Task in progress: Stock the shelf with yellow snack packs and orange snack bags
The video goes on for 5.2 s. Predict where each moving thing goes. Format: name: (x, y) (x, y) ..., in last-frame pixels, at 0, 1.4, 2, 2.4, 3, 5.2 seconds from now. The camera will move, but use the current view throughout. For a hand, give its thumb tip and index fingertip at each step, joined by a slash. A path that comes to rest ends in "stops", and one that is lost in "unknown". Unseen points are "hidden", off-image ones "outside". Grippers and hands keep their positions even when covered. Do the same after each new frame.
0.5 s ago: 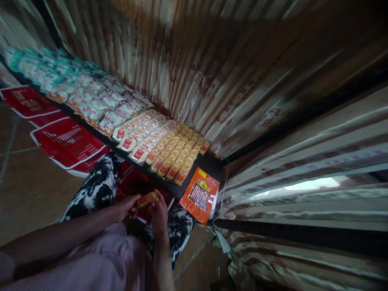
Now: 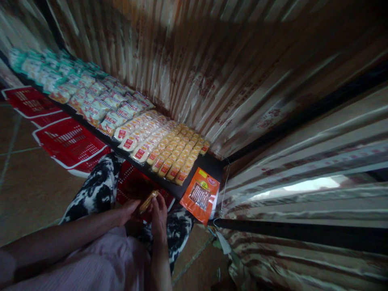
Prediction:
yellow snack pack with red label: (148, 202) (165, 198) (182, 191) (187, 190) (194, 188) (204, 172)
left hand: (147, 200)/(146, 207) (164, 203)/(164, 199) (179, 197)/(175, 194) (185, 196)/(183, 192) (185, 196)/(187, 189) (205, 181)/(206, 178)
right hand: (154, 198)/(155, 192) (172, 200)/(167, 195) (183, 195)/(179, 192) (187, 195)/(184, 192) (197, 190)/(192, 193) (205, 175)/(203, 175)

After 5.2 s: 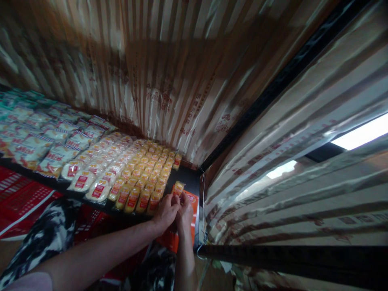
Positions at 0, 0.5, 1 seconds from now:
yellow snack pack with red label: (177, 191) (178, 180) (179, 174)
left hand: (178, 203)/(180, 197) (180, 190)/(182, 188) (186, 181)/(185, 180)
right hand: (178, 195)/(177, 194) (178, 184)/(176, 185) (180, 177)/(178, 176)

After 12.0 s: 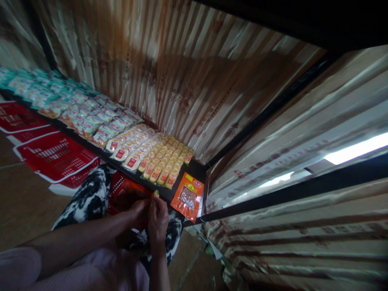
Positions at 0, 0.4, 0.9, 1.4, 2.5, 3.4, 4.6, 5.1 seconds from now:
yellow snack pack with red label: (155, 198) (153, 202) (150, 203) (151, 203) (156, 207) (168, 205) (182, 191) (184, 186)
left hand: (156, 200)/(154, 205) (152, 203)/(151, 205) (148, 205)/(149, 204) (147, 204)/(150, 201) (148, 209)/(154, 209) (161, 203)/(166, 202) (178, 199)/(179, 190) (184, 197)/(182, 186)
right hand: (155, 203)/(153, 199) (156, 205)/(154, 201) (155, 209)/(153, 204) (156, 206)/(152, 204) (158, 212)/(157, 206) (173, 209)/(168, 207) (184, 193)/(182, 192) (186, 188)/(184, 190)

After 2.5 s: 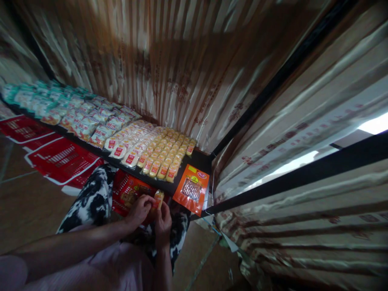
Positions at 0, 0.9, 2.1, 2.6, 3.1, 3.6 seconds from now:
yellow snack pack with red label: (157, 201) (168, 199) (183, 183) (186, 178) (189, 176) (188, 175)
left hand: (149, 204)/(155, 203) (160, 197)/(166, 195) (179, 192)/(180, 182) (185, 190)/(184, 179) (188, 190)/(185, 178) (188, 185)/(186, 176)
right hand: (159, 207)/(159, 201) (172, 202)/(168, 201) (185, 185)/(183, 185) (187, 180)/(186, 182) (189, 178)/(188, 179) (189, 177)/(188, 179)

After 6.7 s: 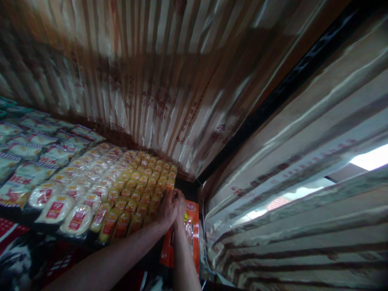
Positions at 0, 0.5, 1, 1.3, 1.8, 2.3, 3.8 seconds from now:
left hand: (188, 194)/(193, 193) (191, 197)/(195, 194) (182, 200)/(191, 190) (138, 196)/(148, 186) (85, 187)/(89, 174) (79, 197)/(78, 179) (95, 212)/(102, 192)

